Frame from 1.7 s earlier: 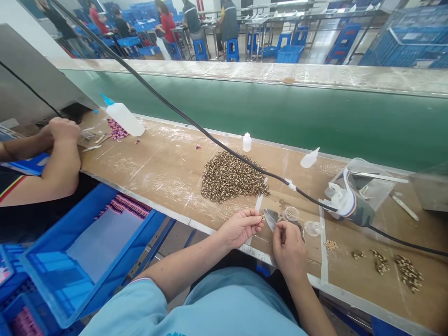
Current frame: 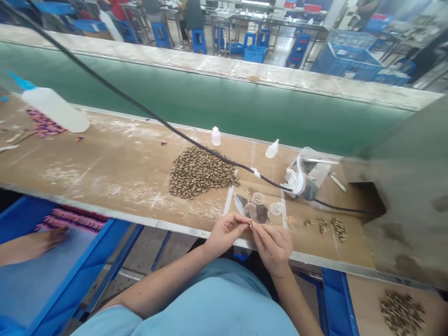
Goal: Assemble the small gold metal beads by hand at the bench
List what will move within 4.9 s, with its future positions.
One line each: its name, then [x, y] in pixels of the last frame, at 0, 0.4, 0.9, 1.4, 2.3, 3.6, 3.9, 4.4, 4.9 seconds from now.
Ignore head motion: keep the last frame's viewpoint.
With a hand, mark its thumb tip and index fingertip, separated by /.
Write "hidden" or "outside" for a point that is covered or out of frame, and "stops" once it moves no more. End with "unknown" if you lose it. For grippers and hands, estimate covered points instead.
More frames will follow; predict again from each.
small gold metal bead: [251, 223] [312, 229] hidden hidden hidden hidden hidden hidden hidden
left hand: [249, 225]/[247, 223] [252, 226]/[250, 226] [253, 229]/[251, 229] stops
right hand: [256, 229]/[252, 224] [314, 233]/[312, 231] [330, 237]/[327, 238] [326, 241]/[325, 233] [309, 245]/[310, 233] [291, 227]/[289, 228] [290, 225]/[288, 225] [291, 224]/[288, 224] [289, 222]/[285, 222]

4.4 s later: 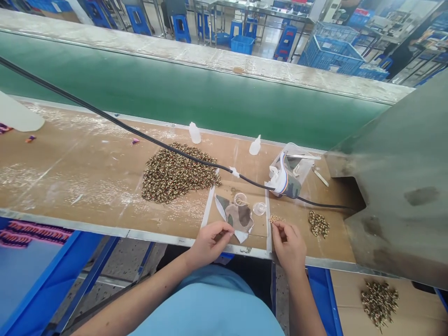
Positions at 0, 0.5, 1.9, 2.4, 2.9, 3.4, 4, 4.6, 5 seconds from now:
left hand: [229, 234]/[233, 235] [229, 233]/[233, 235] [252, 230]/[252, 231] [253, 232]/[253, 232] [253, 232]/[254, 232] [253, 233]/[254, 233] [253, 235]/[256, 234] stops
right hand: [274, 225]/[272, 224] [272, 223]/[269, 222] [254, 239]/[250, 230] [256, 237]/[254, 235] stops

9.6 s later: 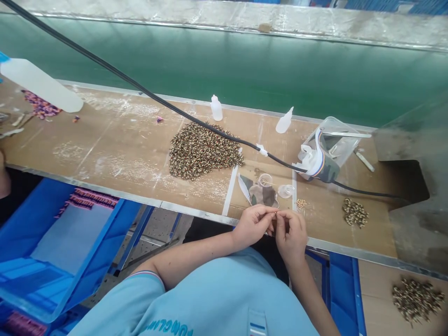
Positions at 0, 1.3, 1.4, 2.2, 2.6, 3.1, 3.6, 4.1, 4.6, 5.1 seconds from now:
left hand: [279, 215]/[282, 215] [277, 212]/[279, 211] [278, 212]/[279, 211] [276, 213]/[277, 211] [277, 214]/[276, 212] [279, 218]/[276, 216] [274, 204]/[272, 206] stops
right hand: [279, 216]/[277, 216] [281, 212]/[277, 211] [282, 212]/[278, 211] [289, 211]/[286, 211] [292, 227]/[290, 227] [285, 228]/[283, 231] [274, 206]/[271, 206] [274, 206]/[272, 205] [273, 209]/[269, 204] [273, 209]/[272, 208]

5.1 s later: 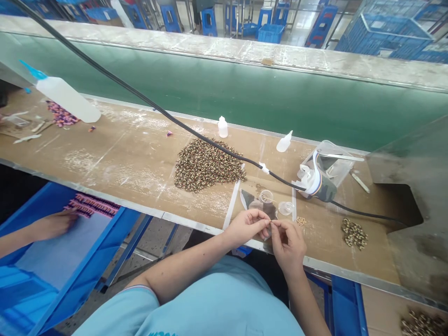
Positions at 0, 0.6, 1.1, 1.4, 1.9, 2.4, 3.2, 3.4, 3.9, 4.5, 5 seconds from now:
left hand: [275, 220]/[270, 224] [274, 222]/[270, 226] [270, 223]/[270, 229] [268, 222]/[269, 231] [267, 222]/[268, 231] [266, 222]/[269, 230] [267, 223]/[271, 226] [264, 224]/[271, 223] [200, 185]/[184, 170] [210, 199]/[209, 191] [216, 196]/[217, 198]

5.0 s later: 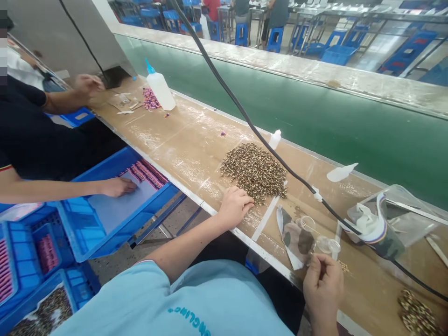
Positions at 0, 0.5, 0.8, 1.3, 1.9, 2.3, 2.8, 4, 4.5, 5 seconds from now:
small gold metal bead: hidden hidden hidden hidden hidden [298, 242] [296, 244] [296, 244] [307, 249] [306, 252]
left hand: [253, 204]/[252, 205] [252, 206]/[251, 212] [249, 207]/[253, 210] [250, 203]/[252, 207] [254, 207]/[256, 213] [289, 240]/[295, 244] [289, 243]/[296, 247] [290, 244]/[296, 247] [312, 252]/[303, 247] [311, 254]/[300, 249]
right hand: [313, 257]/[310, 257] [321, 255]/[315, 258] [323, 258]/[318, 258] [326, 262]/[326, 263] [343, 262]/[337, 264] [345, 250]/[341, 253] [339, 247]/[337, 250] [340, 247]/[338, 250] [347, 255]/[342, 256] [317, 260]/[313, 262]

